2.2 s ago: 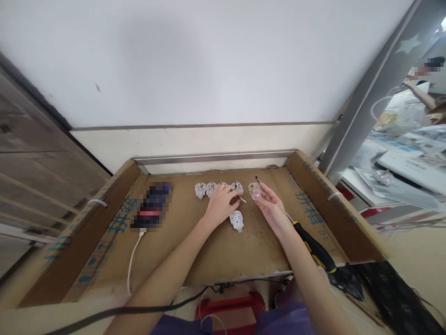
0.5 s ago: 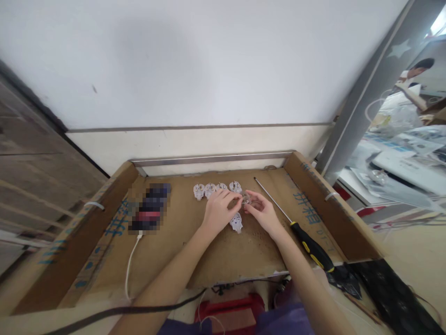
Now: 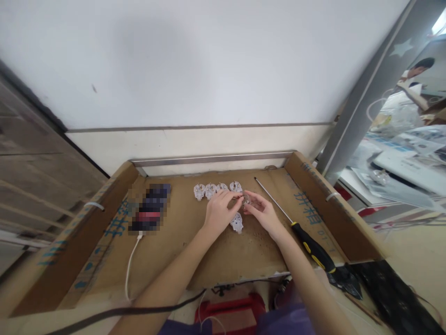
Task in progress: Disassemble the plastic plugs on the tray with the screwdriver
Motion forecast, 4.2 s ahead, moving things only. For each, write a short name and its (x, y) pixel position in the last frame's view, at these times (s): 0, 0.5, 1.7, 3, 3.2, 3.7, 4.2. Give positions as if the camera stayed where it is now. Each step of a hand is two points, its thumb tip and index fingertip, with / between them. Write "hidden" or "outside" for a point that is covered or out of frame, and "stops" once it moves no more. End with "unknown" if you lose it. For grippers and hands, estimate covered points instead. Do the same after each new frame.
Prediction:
white plastic plug body: (237, 223) (237, 223) (237, 223) (241, 218) (240, 219) (237, 214) (234, 204)
clear plastic plug cover: (246, 199) (249, 200) (252, 207) (254, 208) (251, 213) hidden hidden
left hand: (241, 199)/(242, 197) (243, 200)/(246, 197) (247, 204)/(249, 194) (246, 231)/(239, 207) (246, 230)/(240, 211) (240, 222)/(239, 206) (234, 208)/(236, 197)
right hand: (243, 205)/(243, 193) (245, 204)/(242, 194) (253, 197)/(247, 194) (243, 207)/(244, 206) (239, 213)/(240, 210) (240, 211)/(239, 208) (242, 214)/(236, 203)

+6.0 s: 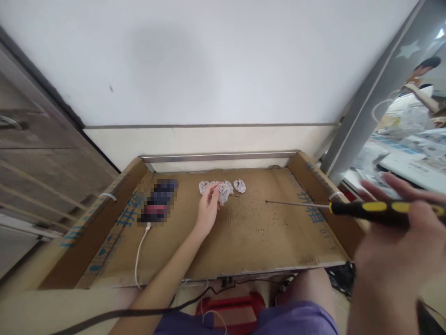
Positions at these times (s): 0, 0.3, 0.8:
black and yellow screwdriver: (345, 208) (322, 195) (297, 190)
left hand: (218, 189)/(222, 185) (214, 185)/(216, 182) (216, 189)/(213, 181)
right hand: (409, 207)/(409, 201) (380, 166)/(378, 177) (341, 164)/(334, 177)

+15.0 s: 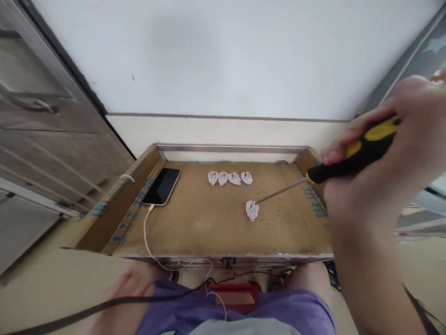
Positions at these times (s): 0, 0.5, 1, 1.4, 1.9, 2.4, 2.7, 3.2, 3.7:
black and yellow screwdriver: (324, 171) (313, 159) (308, 157) (305, 161) (302, 159) (302, 164) (304, 164) stops
right hand: (393, 87)/(396, 121) (366, 71)/(373, 108) (349, 77)/(352, 113) (344, 83)/(343, 122) (336, 81)/(337, 122) (344, 79)/(340, 129) (350, 79)/(347, 128) (355, 84)/(351, 129) (351, 91)/(345, 132)

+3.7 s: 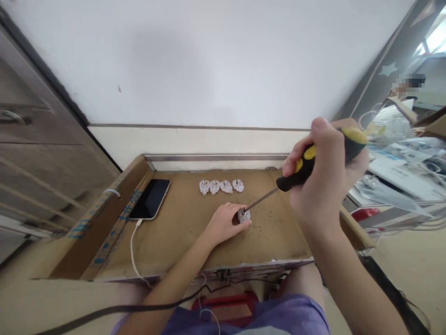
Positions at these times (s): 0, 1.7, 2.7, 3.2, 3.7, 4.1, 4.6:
black and yellow screwdriver: (289, 181) (272, 162) (266, 166) (249, 161) (264, 167) stops
left hand: (250, 223)/(247, 209) (246, 218)/(248, 208) (249, 210)/(250, 207) (246, 209)/(247, 207) (248, 211)/(250, 209) (246, 217)/(246, 204) (246, 221)/(245, 211)
right hand: (320, 119)/(319, 150) (308, 85)/(295, 105) unknown

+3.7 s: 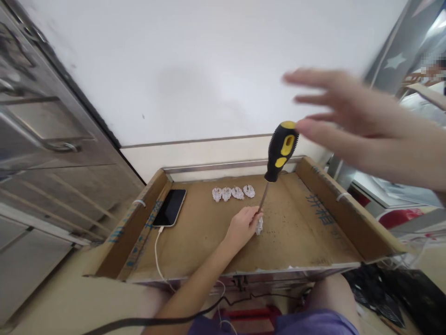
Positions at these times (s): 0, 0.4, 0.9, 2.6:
left hand: (260, 216)/(262, 214) (259, 222)/(258, 210) (260, 226)/(258, 217) (220, 204)/(211, 188)
right hand: (292, 137)/(273, 120) (257, 154)/(259, 141) (264, 162)/(251, 141) unknown

